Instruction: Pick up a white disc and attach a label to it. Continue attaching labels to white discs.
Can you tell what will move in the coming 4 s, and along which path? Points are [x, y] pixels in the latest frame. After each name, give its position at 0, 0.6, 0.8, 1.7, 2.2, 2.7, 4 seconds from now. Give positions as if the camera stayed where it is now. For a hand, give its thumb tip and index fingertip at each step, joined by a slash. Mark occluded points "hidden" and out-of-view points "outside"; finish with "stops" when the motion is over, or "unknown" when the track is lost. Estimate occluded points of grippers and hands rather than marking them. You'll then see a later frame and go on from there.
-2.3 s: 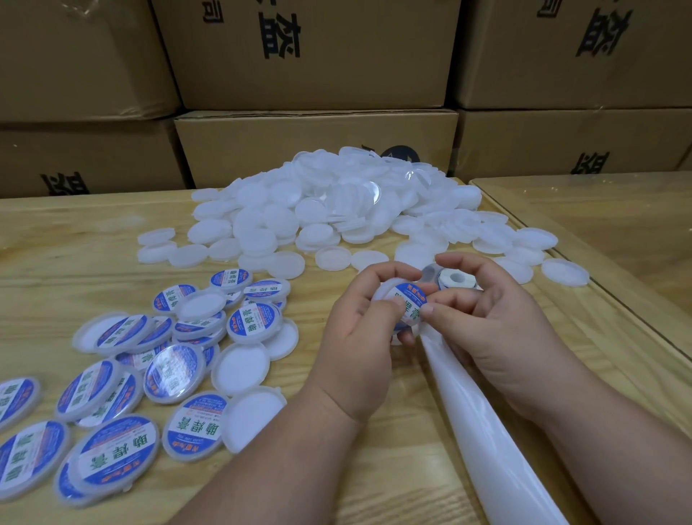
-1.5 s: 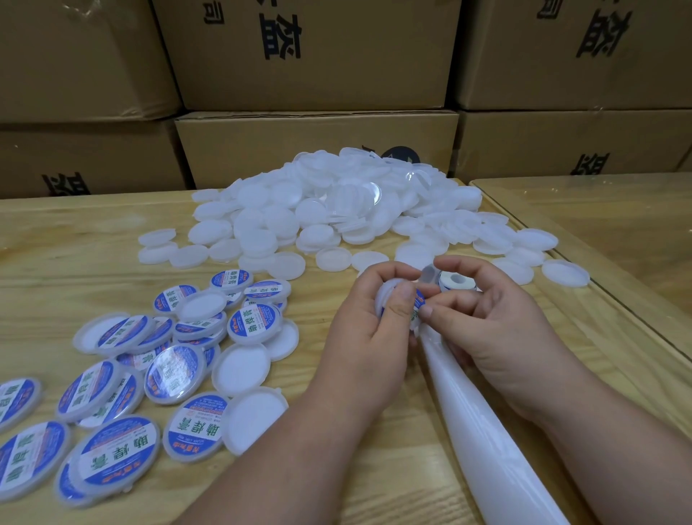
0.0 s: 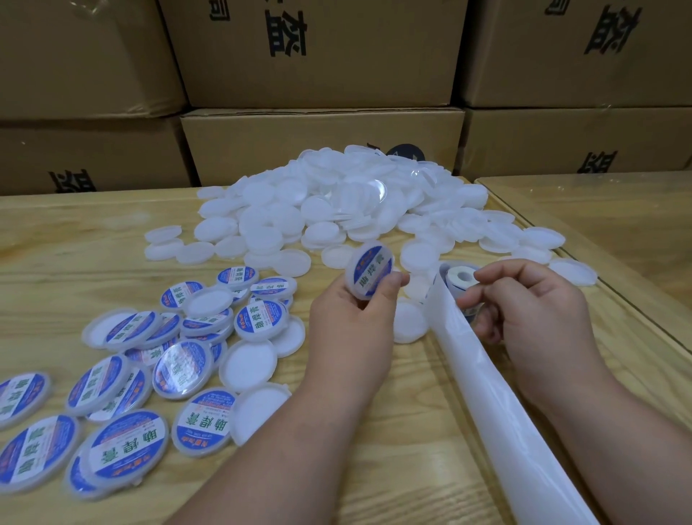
white plastic disc: [369, 270] [271, 274] [248, 311] [245, 361] stops
white plastic disc: [408, 320] [408, 320] [408, 320] [412, 321] [386, 304] [390, 309] [398, 311]
round blue label: [370, 270] [271, 274] [246, 311] [244, 360] stops
left hand: [400, 266]/[405, 278] [278, 261]/[316, 241] [264, 265]/[288, 256] [425, 325]/[420, 312] [413, 282]/[400, 306] [410, 287]/[398, 295] [431, 299]/[429, 286]
right hand: [490, 296]/[475, 276] [489, 298]/[472, 280] [491, 298]/[471, 279] [444, 300]/[471, 328] [449, 298]/[472, 324] [445, 301]/[461, 327] [441, 318]/[422, 302]

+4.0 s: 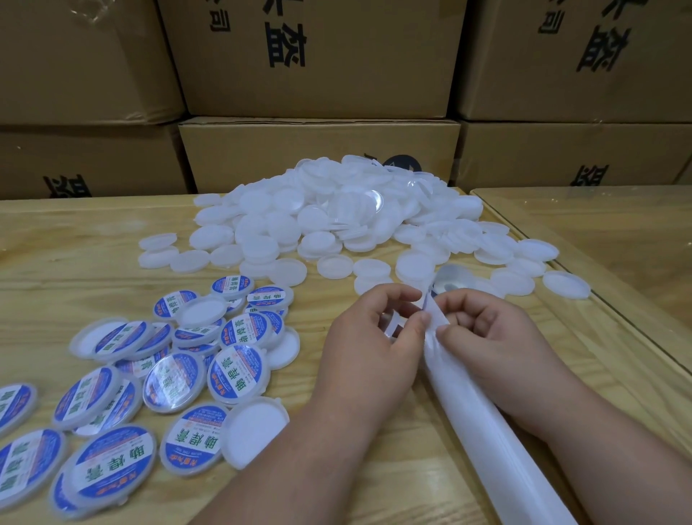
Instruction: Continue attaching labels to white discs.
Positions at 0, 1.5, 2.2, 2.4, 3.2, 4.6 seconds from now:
white plastic disc: [394, 324] [387, 321] [372, 313] [375, 310] [396, 318] [358, 301]
label roll with backing strip: [454, 283] hidden hidden hidden hidden [448, 304]
round blue label: [428, 296] [424, 286] [407, 305] [418, 299] [401, 319] [358, 301]
left hand: [426, 312]/[424, 298] [384, 290]/[414, 274] [350, 283]/[383, 281] [350, 294]/[382, 272] [388, 308]/[416, 288] [360, 269]/[365, 270]
right hand: [436, 331]/[417, 315] [433, 303]/[448, 280] [430, 304]/[436, 295] [437, 300]/[444, 288] [422, 316]/[425, 298] [459, 315]/[442, 314]

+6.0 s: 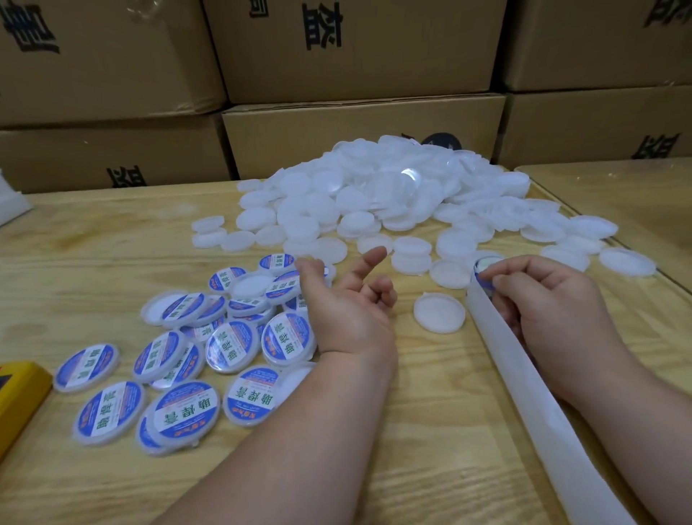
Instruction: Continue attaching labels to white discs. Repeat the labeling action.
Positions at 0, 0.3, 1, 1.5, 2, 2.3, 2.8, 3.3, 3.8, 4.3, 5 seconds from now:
white plastic disc: [439, 312] [439, 312] [461, 313] [465, 324] [465, 322] [466, 321] [467, 319] [447, 293] [451, 295] [501, 345] [485, 317]
label roll with backing strip: [490, 271] [492, 272] [500, 265] [512, 261] [563, 263] [603, 275] [597, 273] [584, 275] [577, 271] [544, 254] [543, 250]
round blue label: hidden hidden hidden hidden hidden hidden hidden hidden hidden [538, 308] [518, 323]
left hand: [308, 253]/[334, 250] [440, 294]/[451, 262] [472, 310]/[464, 277] [477, 320]/[483, 314] [482, 345]/[495, 308] [483, 371]/[500, 305] [468, 331]/[468, 279] [505, 289]/[467, 291] [473, 304]/[474, 269] [520, 366]/[543, 341] [539, 343]/[519, 307]
right hand: [496, 280]/[481, 280] [495, 264]/[496, 303] [483, 264]/[514, 318] [487, 265]/[516, 315] [497, 285]/[510, 297] [511, 282]/[525, 277] [506, 296]/[509, 307] [491, 296]/[464, 297] [561, 263]/[590, 235] [544, 269]/[567, 241] [496, 283]/[500, 305]

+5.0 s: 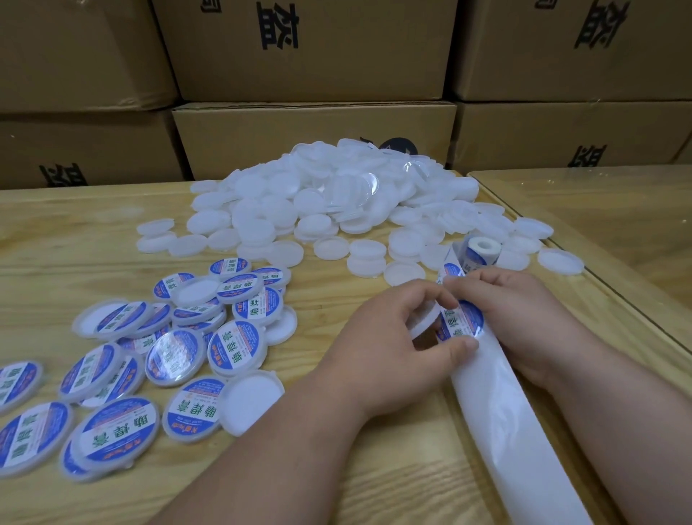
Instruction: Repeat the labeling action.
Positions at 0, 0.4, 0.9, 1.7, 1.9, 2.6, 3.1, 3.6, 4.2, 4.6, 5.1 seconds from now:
white plastic disc: [424, 318] [416, 309] [412, 309] [412, 311] [409, 310] [405, 306] [359, 279] [361, 280] [370, 293] [379, 280] [389, 288]
round blue label: [460, 322] [448, 311] [446, 305] [444, 309] [437, 306] [415, 297] [401, 290] [402, 289] [419, 269] [409, 275] [397, 289]
left hand: [475, 341]/[459, 306] [467, 331]/[443, 296] [452, 314]/[440, 296] [462, 312]/[446, 307] [439, 308]/[443, 300] [421, 315]/[434, 276] [375, 292]/[393, 262] [379, 291]/[401, 274] [359, 257]/[388, 266] [358, 253]/[399, 248] [379, 297]/[408, 262]
right hand: [442, 284]/[445, 304] [447, 291]/[449, 310] [450, 290]/[447, 309] [437, 301]/[449, 323] [439, 292]/[447, 319] [442, 300]/[425, 285] [429, 297]/[423, 296] [432, 297]/[411, 281] [430, 279]/[433, 262] [431, 272]/[445, 233] [418, 279]/[434, 238]

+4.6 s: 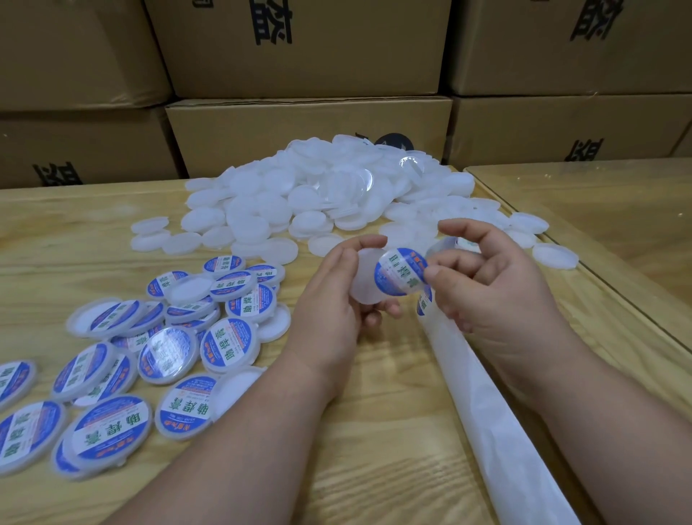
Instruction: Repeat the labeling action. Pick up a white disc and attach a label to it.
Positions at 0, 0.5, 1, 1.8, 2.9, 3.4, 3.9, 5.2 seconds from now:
white plastic disc: [371, 276] [381, 284] [382, 285] [373, 275] [362, 280] [336, 258] [235, 296] [218, 322]
white plastic disc: [398, 269] [398, 269] [398, 269] [398, 269] [398, 269] [398, 269] [398, 269] [409, 305]
round blue label: [401, 271] [389, 285] [389, 287] [375, 276] [370, 280] [336, 258] [233, 295] [217, 321]
round blue label: [423, 305] [423, 305] [423, 305] [423, 305] [423, 305] [423, 305] [423, 305] [433, 292]
left hand: [351, 249]/[391, 243] [371, 293]/[401, 258] [374, 291]/[410, 259] [387, 290]/[394, 247] [362, 239]/[377, 232] [344, 240]/[385, 254] [267, 253]/[291, 258] [430, 322]/[422, 310]
right hand: [423, 268]/[437, 228] [410, 275]/[426, 233] [410, 276]/[424, 235] [427, 273]/[419, 267] [485, 237]/[487, 233] [472, 240]/[473, 291] [464, 244]/[470, 289] [431, 295]/[441, 309]

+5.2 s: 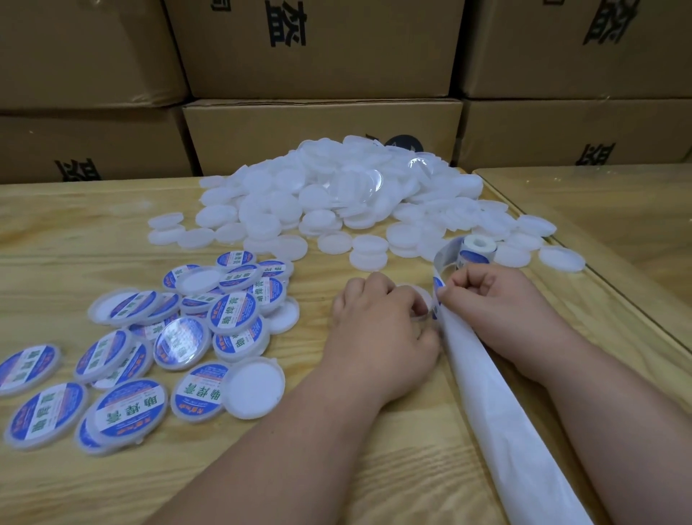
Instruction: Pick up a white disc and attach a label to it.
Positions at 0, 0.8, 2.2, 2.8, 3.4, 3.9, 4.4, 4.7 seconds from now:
white plastic disc: [415, 302] [384, 287] [356, 275] [359, 276] [378, 299] [378, 282] [382, 285] [386, 287]
round blue label: [438, 288] [425, 279] [400, 268] [409, 271] [413, 248] [423, 259] [390, 284] [388, 285]
left hand: [435, 319]/[427, 308] [417, 267]/[397, 261] [374, 278]/[395, 263] [380, 276]/[403, 268] [370, 278]/[394, 232] [358, 246]/[388, 248] [373, 286]/[397, 258] [380, 265]/[403, 258]
right hand: [437, 293]/[446, 307] [425, 281]/[421, 294] [422, 281]/[423, 264] [423, 276]/[422, 262] [428, 262]/[429, 261] [441, 259]/[449, 273] [412, 282]/[410, 298] [407, 284]/[404, 299]

